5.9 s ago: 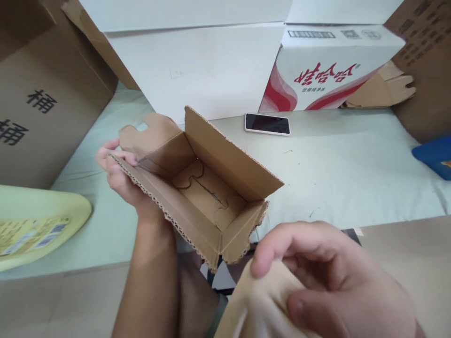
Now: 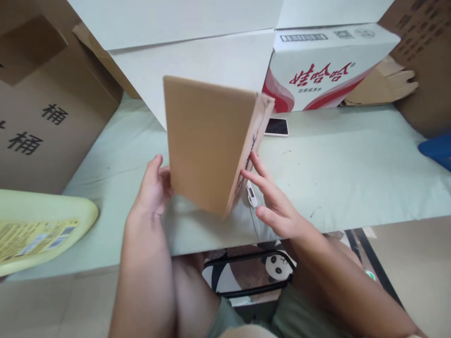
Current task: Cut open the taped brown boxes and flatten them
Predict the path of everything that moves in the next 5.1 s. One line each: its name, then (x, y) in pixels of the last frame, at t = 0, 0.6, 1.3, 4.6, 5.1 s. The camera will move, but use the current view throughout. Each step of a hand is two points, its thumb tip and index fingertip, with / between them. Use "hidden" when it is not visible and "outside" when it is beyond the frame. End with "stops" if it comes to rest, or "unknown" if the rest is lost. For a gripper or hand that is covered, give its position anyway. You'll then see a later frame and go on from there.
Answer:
small brown cardboard box: (211, 146) (219, 163) (201, 194) (312, 214) (319, 216)
white utility knife: (251, 192) (248, 182) (246, 176) (355, 209) (407, 211)
left hand: (165, 152)/(184, 170) (192, 177)/(183, 188) (172, 162)/(163, 148) (281, 184)/(270, 164) (275, 183)/(266, 165)
right hand: (251, 215)/(235, 175) (249, 198)/(246, 197) (247, 191)/(245, 180) (343, 212)/(327, 194) (441, 226)/(415, 208)

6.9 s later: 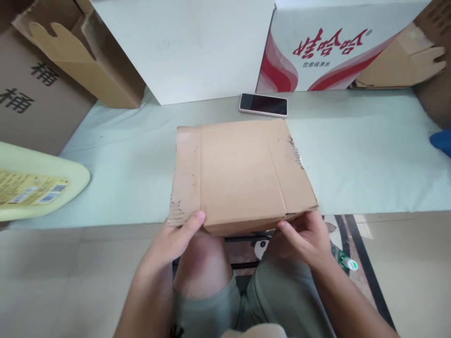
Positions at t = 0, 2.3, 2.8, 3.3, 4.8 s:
small brown cardboard box: (241, 177) hidden (409, 57) stops
left hand: (198, 210)/(195, 198) (227, 187)/(232, 182) (228, 188)/(231, 182) (228, 189)/(230, 182) (233, 191)/(235, 181)

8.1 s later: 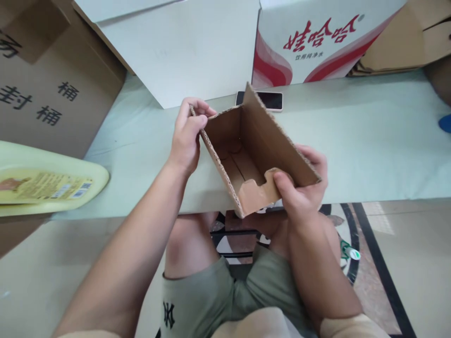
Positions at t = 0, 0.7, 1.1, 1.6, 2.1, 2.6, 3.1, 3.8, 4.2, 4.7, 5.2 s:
small brown cardboard box: (252, 158) (259, 157) (260, 158) (259, 158) (260, 159) (260, 159) (258, 158) (260, 159) (260, 158) (246, 156) (221, 158)
left hand: (203, 110)/(211, 110) (243, 114)/(242, 113) (236, 103)/(231, 106) (241, 111)/(233, 113) (241, 109)/(233, 117) (244, 158)/(252, 142) (240, 160)/(254, 151) (243, 165)/(254, 152) (241, 163)/(252, 154) (227, 165)/(237, 154) unknown
right hand: (274, 174)/(292, 149) (287, 172)/(270, 172) (290, 173)/(271, 175) (287, 173)/(271, 177) (286, 173)/(270, 177) (286, 173)/(271, 176) (287, 174)/(272, 177) (287, 172)/(273, 178) (288, 173)/(273, 178) (288, 159)/(278, 158) (256, 168)/(249, 163)

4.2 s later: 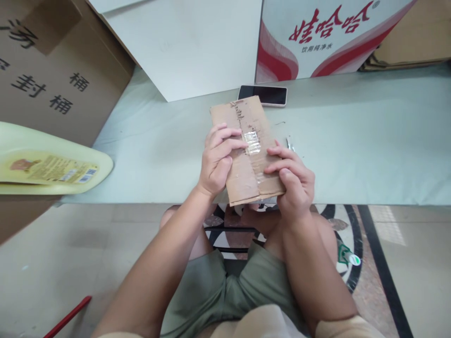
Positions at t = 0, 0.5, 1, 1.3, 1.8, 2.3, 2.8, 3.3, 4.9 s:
small brown cardboard box: (249, 150) (236, 148) (216, 150) (217, 146) (237, 150) (235, 151) (237, 151) stops
left hand: (232, 156)/(247, 149) (219, 157)/(231, 148) unknown
right hand: (279, 167)/(264, 173) (283, 155)/(274, 154) (251, 163)/(245, 158) (264, 175)/(245, 150) (275, 171)/(260, 163) (260, 177)/(258, 164) (257, 180)/(255, 169) (254, 175)/(257, 167) (272, 177)/(268, 160)

